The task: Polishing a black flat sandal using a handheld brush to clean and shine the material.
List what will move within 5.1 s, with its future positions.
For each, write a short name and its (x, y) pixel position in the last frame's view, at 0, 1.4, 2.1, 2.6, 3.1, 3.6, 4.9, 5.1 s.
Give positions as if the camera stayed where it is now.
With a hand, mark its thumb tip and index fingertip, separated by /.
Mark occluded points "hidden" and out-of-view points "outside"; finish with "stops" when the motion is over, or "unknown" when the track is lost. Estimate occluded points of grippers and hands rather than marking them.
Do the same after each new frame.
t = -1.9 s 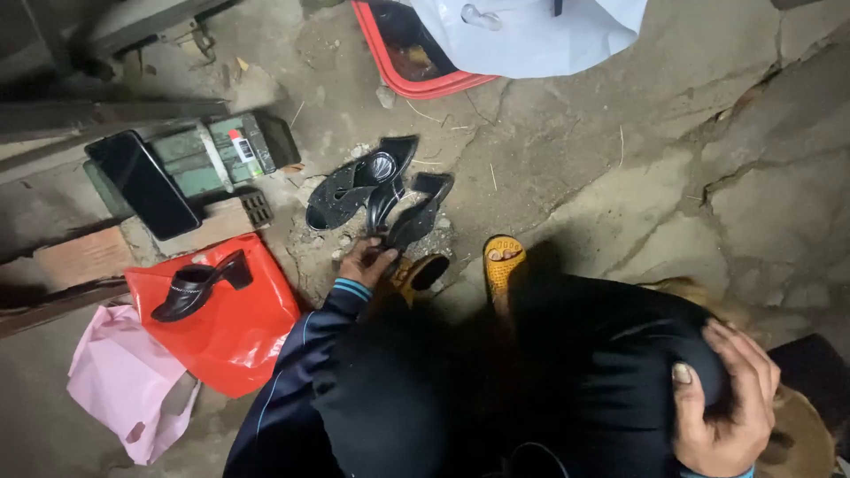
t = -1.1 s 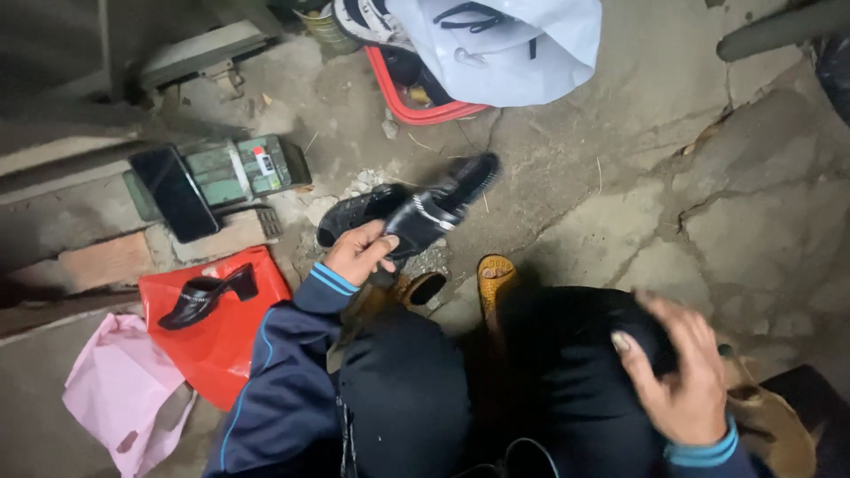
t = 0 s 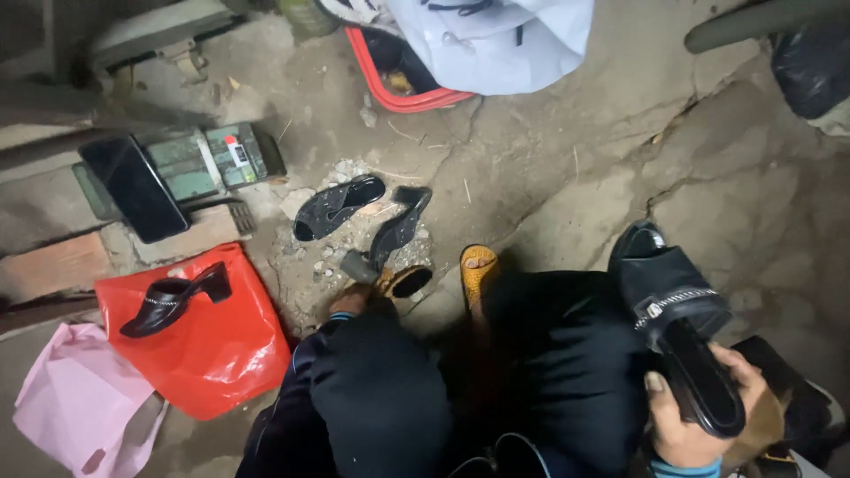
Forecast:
black heeled sandal with chain trim: (677, 323) hidden (620, 280) (639, 306) (630, 305) (607, 296) (625, 307) (620, 310)
rubber mallet with wooden handle: (357, 270) (360, 269) (412, 304) (497, 360) (541, 359) (598, 369) (633, 353) (637, 360)
left hand: (383, 289)/(376, 274) (333, 317)/(328, 307) unknown

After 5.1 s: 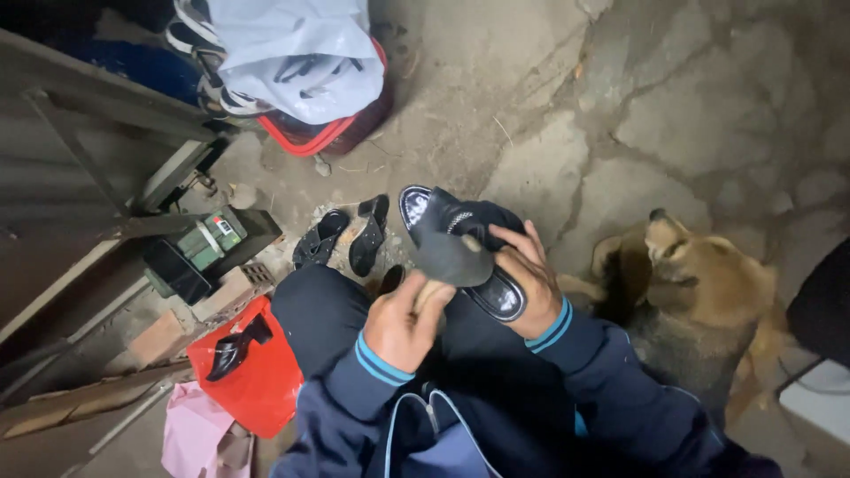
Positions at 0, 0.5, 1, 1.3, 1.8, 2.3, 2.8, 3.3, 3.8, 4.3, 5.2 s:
black heeled sandal with chain trim: (462, 236) (497, 260) (508, 257) (511, 273) (510, 273) (500, 269) (503, 270) (481, 265) (476, 262) (460, 228) (437, 249)
rubber mallet with wooden handle: (449, 267) (402, 298) (412, 274) (397, 266) (399, 244) (411, 221) (434, 221) (409, 216) (432, 238) (452, 271) (472, 315)
left hand: (438, 294)/(424, 306) (416, 317)/(412, 315) (420, 292)/(414, 287) (409, 281)/(399, 314) (412, 273)/(408, 276) (413, 256)/(408, 256) (427, 243)/(414, 217) (410, 248)/(407, 262) (428, 267)/(419, 268) (444, 299)/(445, 304) (457, 355)/(455, 308)
right hand: (476, 288)/(486, 264) (498, 296)/(514, 274) (510, 296)/(523, 285) (519, 312)/(524, 294) (522, 312)/(523, 270) (508, 312)/(513, 261) (502, 302)/(501, 271) (491, 302)/(495, 277) (483, 306)/(498, 257) (488, 307)/(493, 242) (484, 293)/(483, 249)

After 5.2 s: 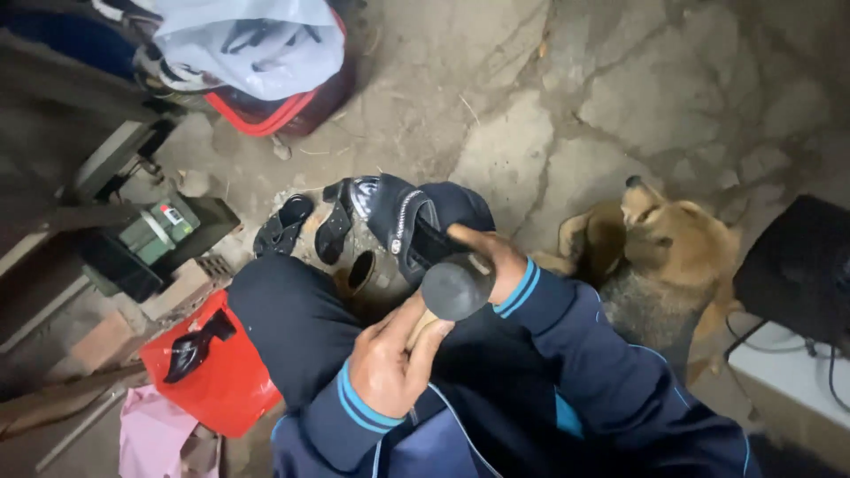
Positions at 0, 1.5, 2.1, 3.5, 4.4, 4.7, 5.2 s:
black heeled sandal with chain trim: (412, 231) (454, 216) (462, 226) (463, 272) (433, 286) (431, 256) (434, 279)
rubber mallet with wooden handle: (452, 293) (429, 275) (392, 262) (371, 232) (355, 295) (351, 287) (366, 288)
left hand: (437, 335)/(434, 288) (430, 315)/(421, 312) (398, 295)/(391, 301) (395, 258)/(387, 260) (391, 364)/(404, 337) (385, 332)/(384, 306) (398, 328)/(394, 300)
right hand: (461, 275)/(459, 230) (455, 270)/(471, 231) (460, 265)/(469, 243) (488, 304)/(483, 256) (510, 232)/(402, 207) (482, 201)/(442, 180) (487, 268)/(406, 202)

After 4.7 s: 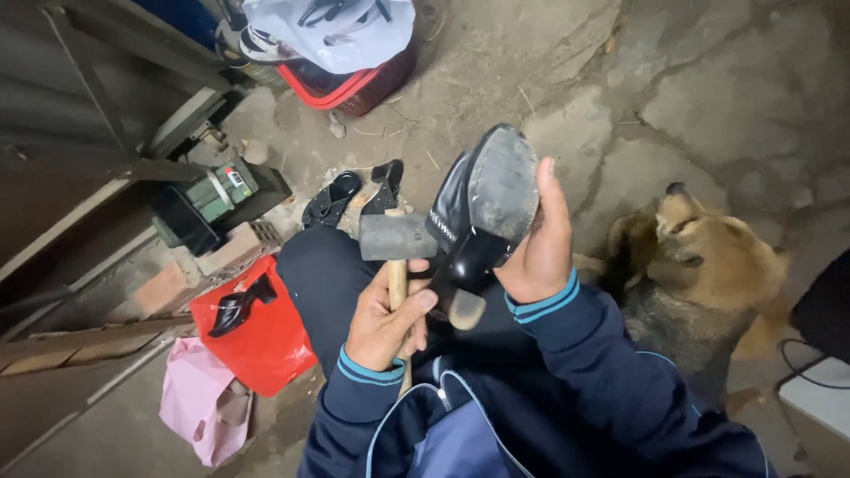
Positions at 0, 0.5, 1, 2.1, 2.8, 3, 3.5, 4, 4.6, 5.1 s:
black heeled sandal with chain trim: (482, 219) (489, 234) (406, 213) (382, 219) (401, 285) (403, 285) (402, 269) (400, 217) (455, 205) (405, 231)
rubber mallet with wooden handle: (397, 248) (412, 251) (385, 283) (337, 184) (344, 252) (351, 286) (353, 251) (343, 211) (411, 242) (403, 283)
left hand: (428, 295)/(428, 271) (441, 292)/(438, 267) (379, 310)/(356, 269) (362, 266)/(353, 239) (363, 279)/(324, 230) (371, 282)/(329, 261) (377, 237)/(332, 224) (369, 219)/(339, 197) (432, 247)/(384, 214) (417, 286)/(387, 252)
right hand: (541, 164)/(500, 143) (548, 221)/(465, 158) (414, 179)/(400, 171) (387, 180)/(377, 158) (373, 229)/(353, 209) (376, 226)/(367, 217) (396, 212)/(375, 199) (420, 199)/(400, 169) (483, 197)/(441, 180) (462, 262)/(437, 215)

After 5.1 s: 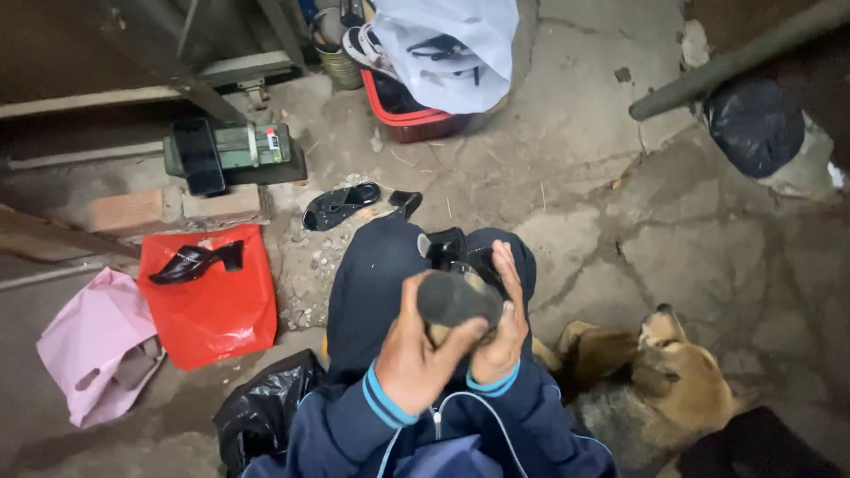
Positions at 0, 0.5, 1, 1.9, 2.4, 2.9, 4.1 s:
black heeled sandal with chain trim: (467, 263) (446, 283) (421, 266) (473, 229) (461, 234) (481, 237) (525, 283)
rubber mallet with wooden handle: (456, 305) (405, 300) (401, 317) (436, 266) (429, 281) (424, 259) (438, 271)
left hand: (472, 313)/(447, 274) (426, 313)/(403, 283) (424, 325)/(393, 293) (461, 280)/(424, 247) (456, 280)/(430, 247) (468, 276)/(433, 241) (461, 295)/(439, 236)
right hand: (512, 308)/(497, 261) (466, 291)/(478, 263) (441, 270)/(431, 275) (484, 217)/(470, 198) (483, 219)/(473, 200) (498, 214)/(491, 196) (525, 263)/(530, 257)

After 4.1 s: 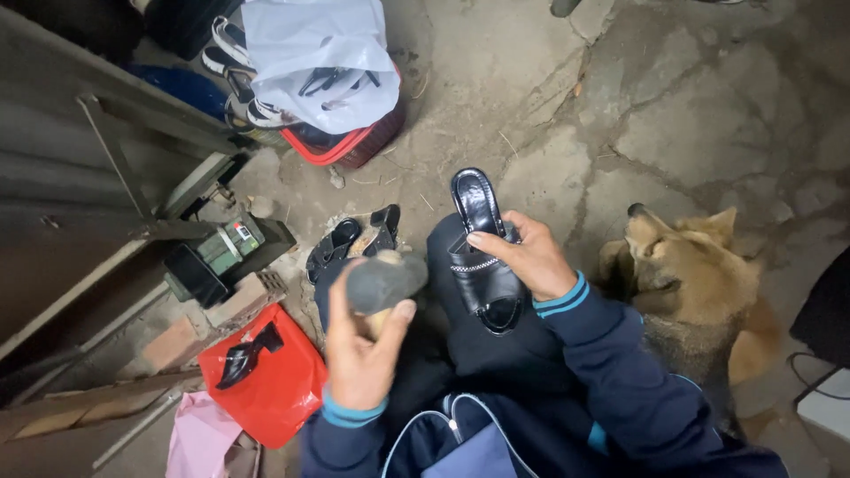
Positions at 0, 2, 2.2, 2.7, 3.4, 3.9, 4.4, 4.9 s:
black heeled sandal with chain trim: (485, 252) (637, 279) (643, 262) (482, 187) (468, 179) (462, 271) (474, 262) (476, 228)
rubber mallet with wooden handle: (384, 289) (331, 316) (331, 316) hidden hidden hidden hidden hidden
yellow wooden shoe brush: hidden (419, 296) (417, 303) (267, 243) (461, 226) (425, 207) (341, 182) (442, 214)
left hand: (406, 305)/(362, 261) (403, 317)/(404, 306) (393, 301)/(388, 297) (267, 281)/(257, 257) (450, 277)/(442, 244) (421, 269)/(420, 240) (354, 237)/(335, 219) (426, 260)/(421, 230)
right hand: (473, 234)/(480, 224) (645, 313)/(657, 295) (620, 290)/(633, 275) (514, 164)/(501, 156) (512, 149)/(464, 165) (484, 208)/(458, 227) (493, 214)/(464, 220) (497, 177)/(464, 191)

